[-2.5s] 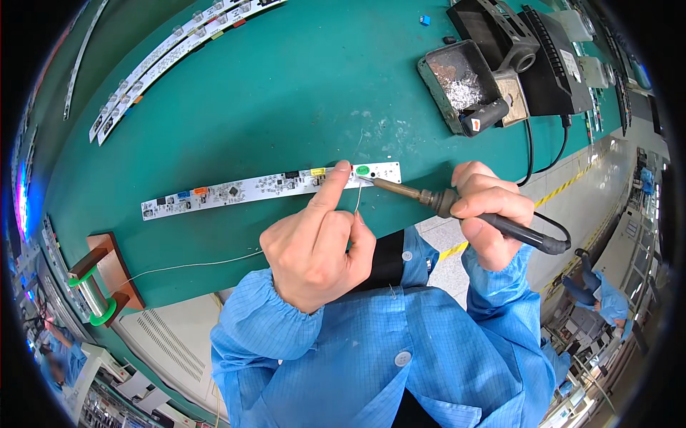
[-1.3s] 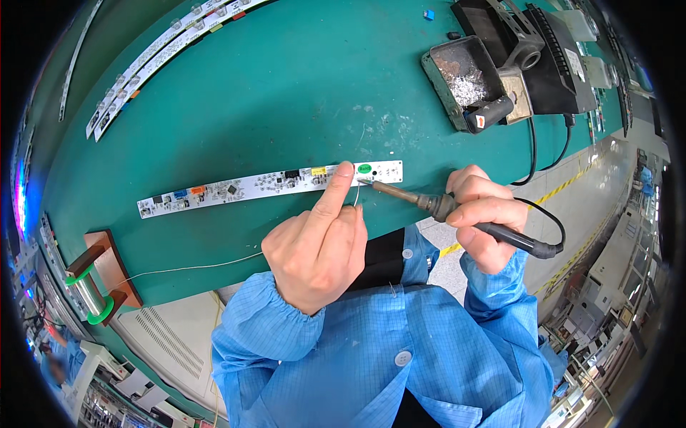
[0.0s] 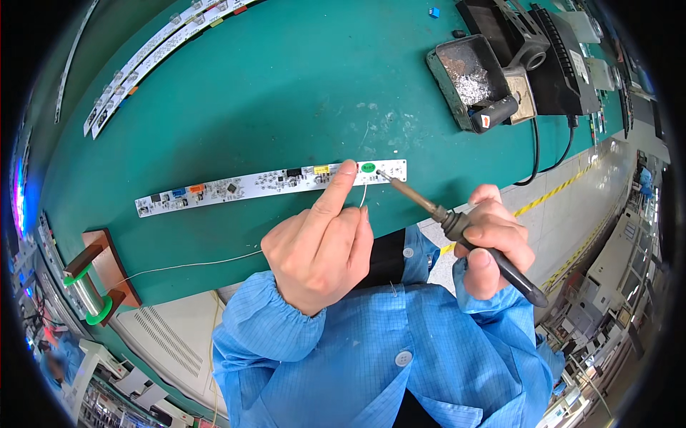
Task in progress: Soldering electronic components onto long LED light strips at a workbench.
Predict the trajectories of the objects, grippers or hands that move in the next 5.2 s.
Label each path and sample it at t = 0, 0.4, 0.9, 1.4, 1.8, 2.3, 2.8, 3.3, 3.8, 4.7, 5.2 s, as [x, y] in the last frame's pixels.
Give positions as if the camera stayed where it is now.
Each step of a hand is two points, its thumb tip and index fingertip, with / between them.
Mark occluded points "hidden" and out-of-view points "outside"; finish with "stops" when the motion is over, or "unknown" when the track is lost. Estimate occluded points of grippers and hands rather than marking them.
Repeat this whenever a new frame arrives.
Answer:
black-handled soldering iron: [461, 229] [449, 227] [491, 200] [500, 162] [451, 152] [444, 165] [511, 171] [469, 178] [492, 174] [477, 160] [485, 151]
white LED strip with green sticker: [270, 183] [270, 183] [270, 183] [270, 183] [270, 183] [260, 178] [53, 163] [226, 178] [266, 171] [210, 205] [79, 93]
thin silver solder wire: [255, 253] [256, 252] [255, 252] [256, 246] [262, 244] [232, 254] stops
left hand: [346, 212]/[346, 220] [352, 210]/[349, 214] [350, 210]/[347, 218] [367, 211]/[357, 221] [371, 211]/[358, 222] [351, 224]/[340, 207] unknown
right hand: [473, 255]/[472, 228] [456, 250]/[454, 229] [496, 240]/[501, 208] [480, 184]/[498, 150] [426, 178]/[439, 140] [418, 178]/[431, 143] [453, 201]/[511, 147] [411, 216]/[475, 165] [431, 183]/[505, 168] [431, 192]/[476, 129] [445, 181]/[483, 135]

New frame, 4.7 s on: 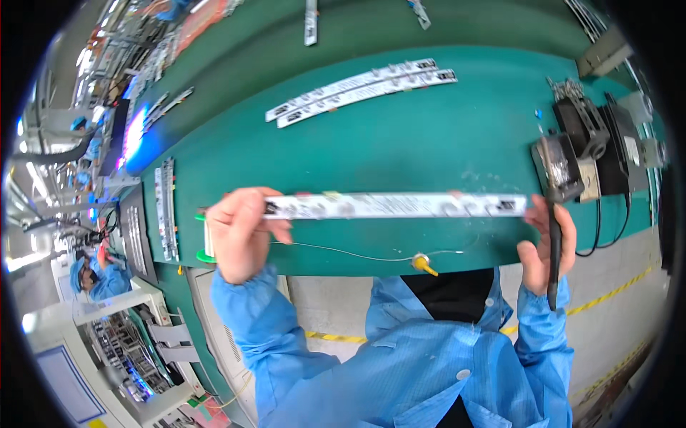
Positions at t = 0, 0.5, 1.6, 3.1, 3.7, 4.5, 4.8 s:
black-handled soldering iron: [554, 223] [560, 218] [557, 222] [549, 221] [540, 217] [531, 202] [529, 201]
white LED strip with green sticker: [394, 205] [238, 79] [228, 55] [179, 92] stops
long white LED strip: [364, 93] [364, 93] [364, 93] [372, 88] [433, 184] [434, 198] [433, 199]
long white LED strip: [348, 83] [348, 83] [348, 83] [360, 78] [421, 170] [430, 180] [429, 181]
left hand: [248, 190]/[273, 189] [166, 102]/[169, 104] [273, 46]/[254, 45] [371, 94]/[360, 61] [428, 193]/[439, 167] [327, 184]/[323, 180] [321, 186]/[326, 185]
right hand: [522, 241]/[556, 201] [533, 237]/[561, 207] [534, 243]/[560, 212] [521, 239]/[553, 212] [515, 226]/[541, 198] [518, 203]/[529, 176] [518, 201]/[527, 173]

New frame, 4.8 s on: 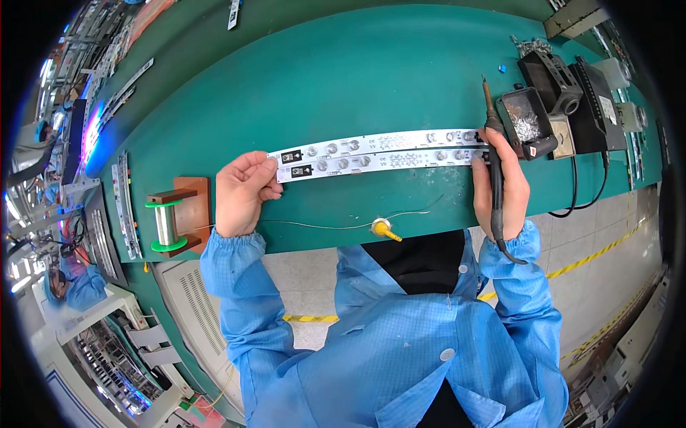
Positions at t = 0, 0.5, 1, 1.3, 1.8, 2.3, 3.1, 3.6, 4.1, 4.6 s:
black-handled soldering iron: [495, 158] [507, 160] [499, 156] [503, 159] [550, 171] [507, 162] [489, 145] [490, 146] [489, 149] [496, 167]
long white LED strip: [388, 162] [403, 163] [381, 171] [185, 175] [284, 156] [386, 148] [367, 140] [369, 140] [370, 137] [376, 173]
long white LED strip: [382, 142] [395, 141] [375, 150] [165, 144] [387, 106] [382, 120] [372, 120] [374, 121] [372, 120] [376, 156]
left hand: [268, 160]/[273, 159] [282, 161]/[294, 168] [262, 180]/[272, 193] [51, 197]/[59, 230] [516, 142]/[513, 141] [302, 115]/[292, 97] [278, 144]/[253, 128] [277, 144]/[254, 136] [258, 134]/[256, 133] [259, 176]/[257, 174]
right hand: [483, 159]/[491, 128] [493, 160]/[499, 130] [485, 160]/[496, 128] [478, 165]/[500, 131] [523, 177]/[551, 152] [484, 175]/[509, 138] [473, 153]/[484, 117] [475, 152]/[490, 118] [477, 151]/[491, 118] [481, 176]/[494, 143]

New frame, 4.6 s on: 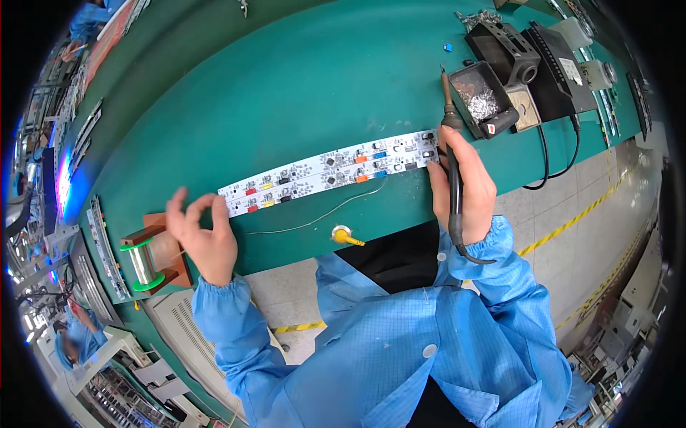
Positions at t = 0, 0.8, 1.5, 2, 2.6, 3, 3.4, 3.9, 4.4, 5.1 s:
black-handled soldering iron: [452, 152] [458, 154] [472, 161] [453, 194] [482, 168] [479, 163] [476, 160] [476, 159] [525, 172] [495, 114]
thin silver solder wire: [289, 229] [263, 267] [222, 259] [301, 287] [288, 264] [286, 263] [286, 264] [287, 263] [294, 254] [303, 241]
left hand: [218, 202]/[216, 201] [331, 265]/[332, 265] [245, 263]/[257, 270] [429, 268]/[432, 260] [384, 214]/[378, 218] [386, 206]/[380, 211] [388, 206]/[383, 208] [387, 202]/[385, 206] [385, 215]/[380, 214] [398, 216]/[399, 211]
right hand: [438, 164]/[446, 129] [438, 166]/[452, 128] [442, 183]/[466, 139] [437, 247]/[459, 198] [499, 178]/[482, 157] [480, 161]/[469, 154] [484, 155]/[468, 150] [484, 153]/[470, 148] [520, 191]/[525, 159] [497, 156]/[498, 115]

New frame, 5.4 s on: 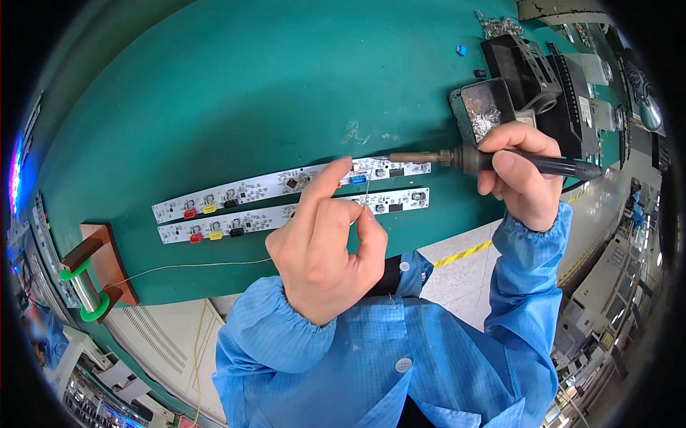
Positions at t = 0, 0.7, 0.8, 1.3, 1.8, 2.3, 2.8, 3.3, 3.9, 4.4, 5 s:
black-handled soldering iron: [480, 160] [474, 156] [478, 157] [498, 159] [510, 211] [383, 273] [373, 265] [375, 264] [496, 208] [491, 201] [462, 221]
thin silver solder wire: [255, 262] [259, 261] [258, 261] [249, 275] [195, 283] [185, 279] [187, 278] [188, 279] [212, 297] [210, 289] [246, 294]
left hand: [357, 209]/[351, 217] [359, 203]/[354, 212] [360, 202]/[354, 212] [352, 220]/[348, 224] [276, 222]/[273, 221] [287, 214]/[281, 218] [287, 213]/[285, 214] [289, 211]/[288, 213] [331, 271]/[339, 270] [294, 282]/[294, 275] [171, 232]/[169, 225]
right hand: [500, 157]/[481, 141] [486, 149]/[466, 138] unknown

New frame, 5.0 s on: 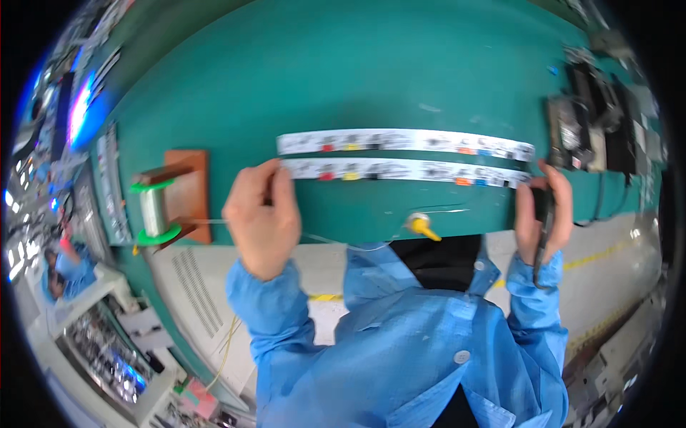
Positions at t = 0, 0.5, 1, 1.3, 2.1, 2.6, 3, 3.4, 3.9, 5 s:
black-handled soldering iron: [544, 209] [572, 205] [564, 193] [564, 189] [561, 180] [564, 173] [578, 181] [592, 206] [582, 231] [512, 218]
long white LED strip: [413, 170] [440, 193] [440, 187] [435, 184] [418, 184] [425, 188] [452, 190] [475, 189] [441, 197] [294, 272]
left hand: [277, 175]/[275, 169] [241, 192]/[251, 177] [252, 205]/[248, 183] [265, 208]/[260, 189] [265, 215]/[259, 199] [279, 230]/[267, 207] [310, 214]/[310, 191] [366, 196]/[355, 155] [306, 199]/[283, 169] [196, 314]/[166, 296]
right hand: [525, 187]/[546, 162] [528, 211]/[578, 209] [526, 208]/[569, 196] [531, 201]/[566, 190] [529, 195]/[562, 178] [539, 189]/[566, 171] [548, 196]/[582, 176] [560, 216]/[592, 213] [547, 224]/[582, 243] [489, 234]/[512, 201]

